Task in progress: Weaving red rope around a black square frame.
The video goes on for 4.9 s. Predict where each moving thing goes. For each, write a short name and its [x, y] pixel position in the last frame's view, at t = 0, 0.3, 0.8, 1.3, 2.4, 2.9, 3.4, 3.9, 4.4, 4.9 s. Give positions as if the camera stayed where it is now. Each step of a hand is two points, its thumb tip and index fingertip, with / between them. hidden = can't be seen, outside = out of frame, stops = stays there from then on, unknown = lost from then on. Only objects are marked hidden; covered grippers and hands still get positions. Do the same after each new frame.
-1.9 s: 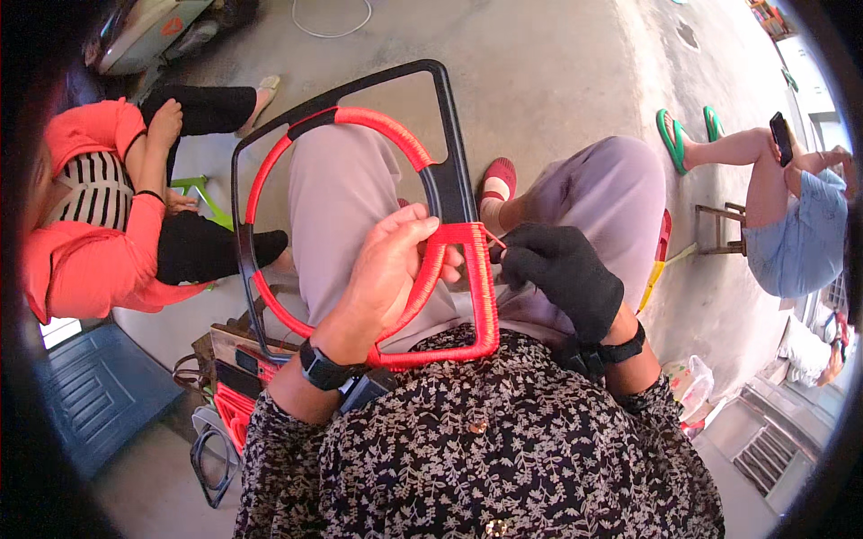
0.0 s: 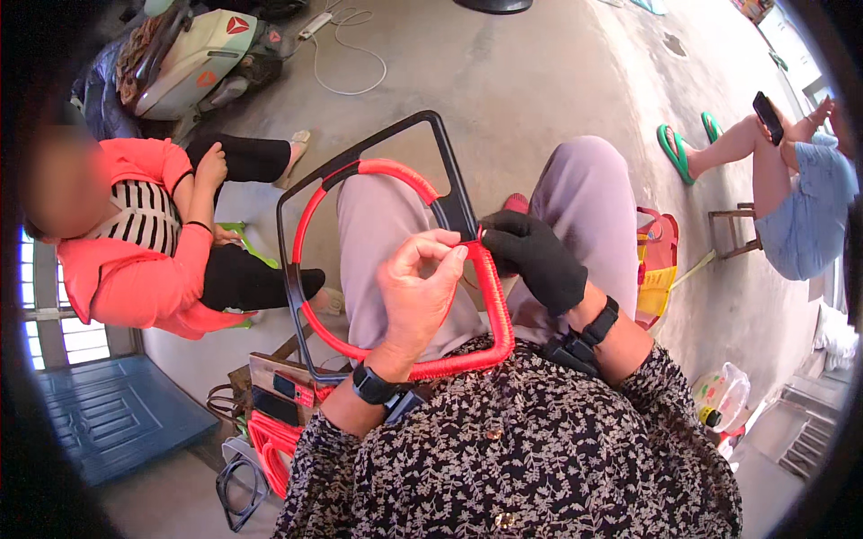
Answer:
black square frame partly wrapped in red rope: [387, 253] [386, 251] [386, 248] [379, 252] [376, 264] [366, 270] [369, 278] [381, 271] [390, 261] [397, 267]
left hand: [456, 250]/[450, 255] [448, 241]/[445, 233] [444, 238]/[443, 230] [442, 229]/[439, 226] [456, 251]/[462, 260] [475, 229]/[481, 245] [489, 246]/[486, 261] [457, 253]/[470, 261] [437, 255]/[448, 262] [416, 246]/[432, 251]
right hand: [490, 233]/[479, 237] [489, 236]/[475, 237] [487, 239]/[471, 238] [505, 224]/[492, 226] [504, 252]/[495, 258] [517, 224]/[509, 229] [506, 225]/[501, 231] [519, 227]/[520, 240] [650, 222]/[637, 209] [681, 293]/[673, 286]

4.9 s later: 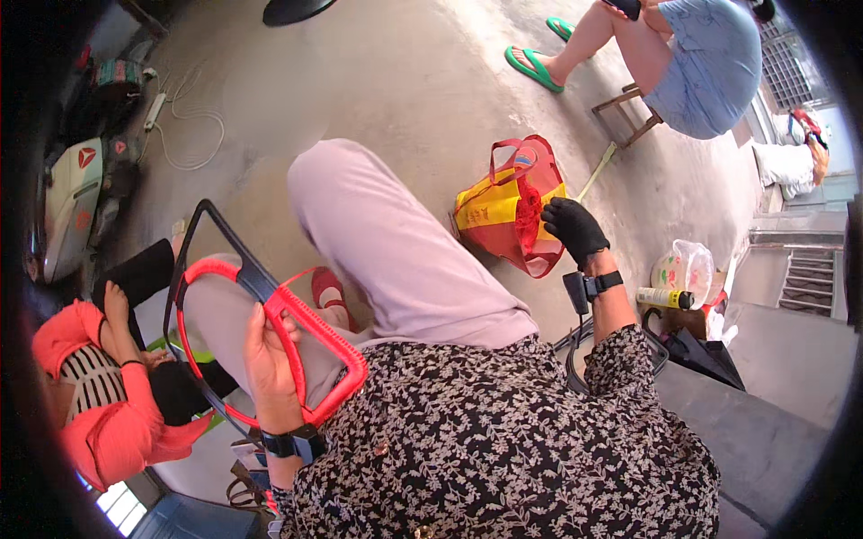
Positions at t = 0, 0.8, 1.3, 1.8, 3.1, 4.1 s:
black square frame partly wrapped in red rope: [249, 330] [236, 347] [237, 350] [224, 369] [235, 360] [233, 361]
left hand: [255, 305]/[270, 301] [233, 321]/[247, 316] [229, 326]/[244, 320] [258, 326]/[272, 322] [264, 311]/[282, 311] [262, 312]/[279, 315]
right hand: [562, 202]/[550, 199] [520, 213]/[515, 210] [488, 224]/[491, 220] [480, 244]/[482, 238] [475, 227]/[478, 220] [491, 231]/[493, 222]

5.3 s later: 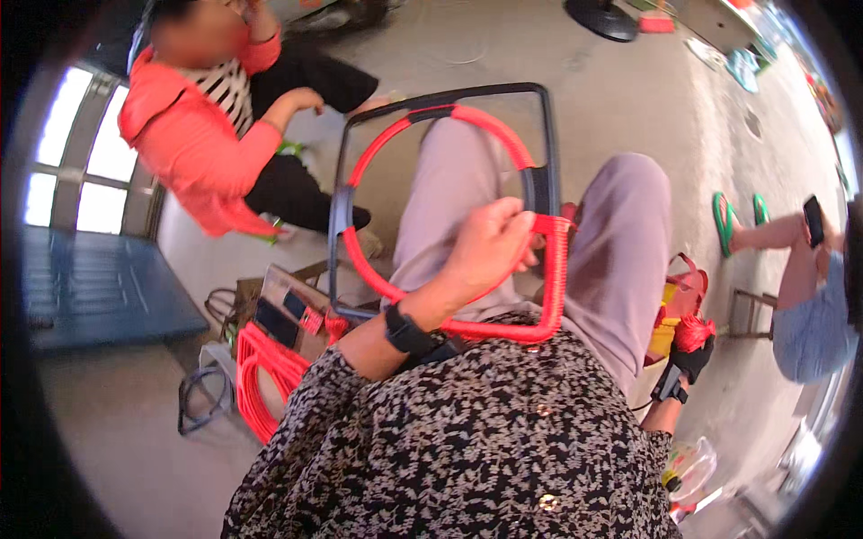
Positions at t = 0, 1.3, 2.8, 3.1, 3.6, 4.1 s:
black square frame partly wrapped in red rope: [448, 216] [511, 187] [480, 175] [493, 175] [489, 164] [489, 164]
bundle of red rope: [693, 334] [640, 214] [573, 199] [569, 187] [626, 166] [729, 209]
left hand: [531, 214]/[535, 224] [596, 234]/[588, 168] [563, 201]/[579, 178] [554, 186]/[562, 163] [571, 178]/[559, 143] [563, 188]/[570, 212]
right hand: [711, 334]/[707, 316] [664, 198]/[636, 174] [620, 252]/[623, 212] [699, 213]/[696, 167] [633, 151]/[615, 140] [760, 195]/[748, 180]

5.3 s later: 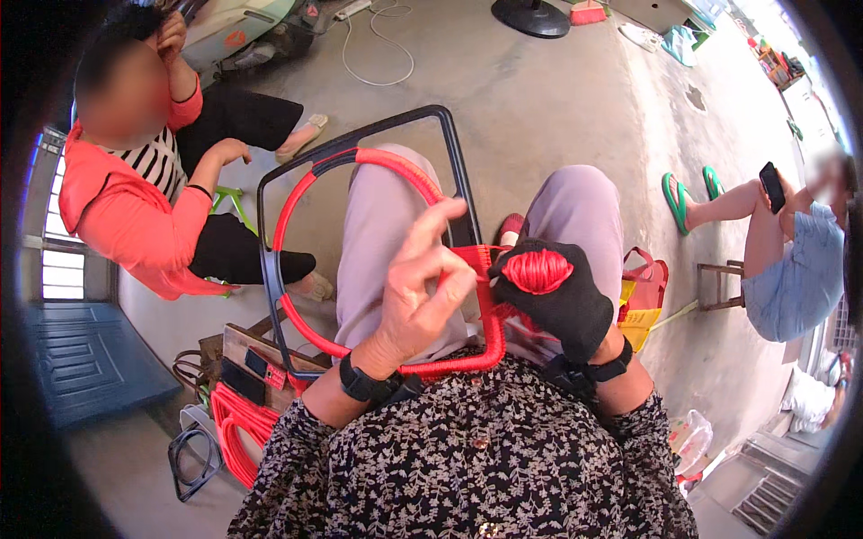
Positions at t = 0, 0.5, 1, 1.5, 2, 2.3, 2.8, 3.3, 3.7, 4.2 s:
bundle of red rope: [535, 276] [521, 256] [512, 238] [508, 248] [552, 273] [541, 282] [527, 266] [516, 266] [542, 256] [534, 265]
left hand: [467, 276]/[468, 267] [477, 263]/[476, 263] [490, 262]/[487, 267] [491, 263]/[491, 260] [454, 236]/[474, 274] [459, 236]/[473, 267] [475, 260]/[482, 261] [481, 253]/[485, 259] [490, 249]/[491, 260] [487, 249]/[482, 256]
right hand: [496, 292]/[497, 264] [504, 267]/[502, 241] [500, 256]/[503, 237] [506, 257]/[500, 238] [514, 275]/[520, 246] [509, 289]/[519, 253] [498, 270]/[511, 234] [492, 274]/[500, 239] [516, 247]/[511, 235] [503, 270]/[501, 263]

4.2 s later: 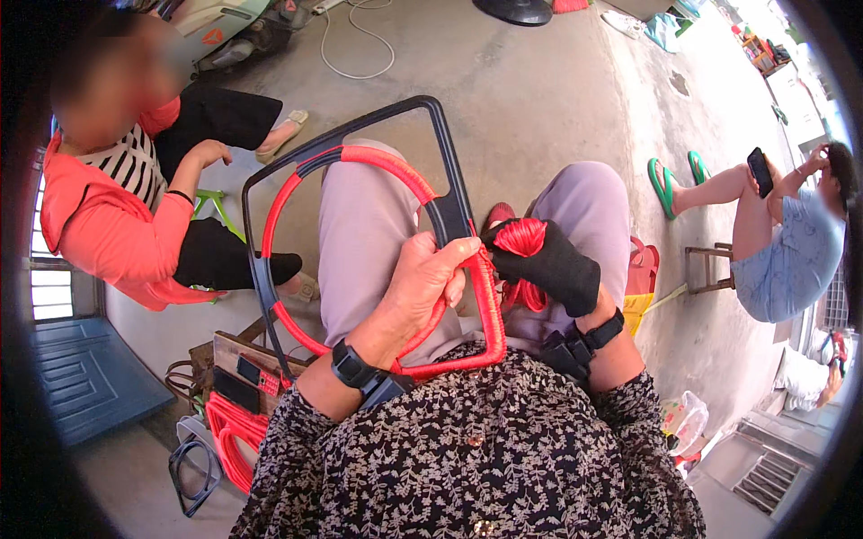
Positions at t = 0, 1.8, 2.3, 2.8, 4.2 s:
black square frame partly wrapped in red rope: [369, 244] [362, 252] [367, 255] [359, 252] [356, 270]
bundle of red rope: [522, 253] [522, 258] [526, 257] [527, 254] [647, 171]
left hand: [474, 240]/[470, 247] [441, 255]/[450, 267] [488, 258]/[474, 269] [492, 247]/[485, 259] [483, 242]/[486, 256]
right hand: [491, 260]/[489, 253] [497, 245]/[501, 254] [508, 236]/[506, 249] [516, 232]/[511, 232] [644, 169]/[651, 142]

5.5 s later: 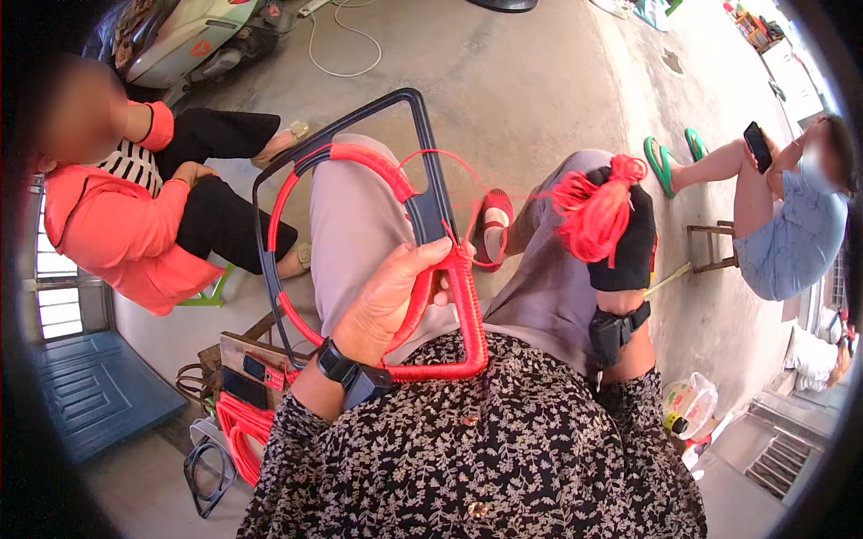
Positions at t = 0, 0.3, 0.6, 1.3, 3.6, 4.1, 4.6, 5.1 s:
black square frame partly wrapped in red rope: [361, 243] [359, 243] [360, 245] [352, 249] [354, 239] [363, 226] [363, 227] [341, 248]
bundle of red rope: [596, 209] [674, 272] [636, 278] [525, 250] [552, 255] [554, 266] [586, 263] [719, 277]
left hand: [443, 238]/[465, 248] [451, 241]/[467, 247] [456, 238]/[469, 245] [457, 238]/[473, 242] [425, 230]/[441, 244] [464, 231]/[462, 234] [466, 228]/[461, 238] [470, 222]/[461, 235]
right hand: [615, 196]/[604, 178] [704, 261]/[681, 236] [639, 270]/[624, 246] [497, 271]/[509, 242] [555, 226]/[544, 230] [532, 251]/[535, 248] [590, 239]/[573, 232] [662, 225]/[650, 217]

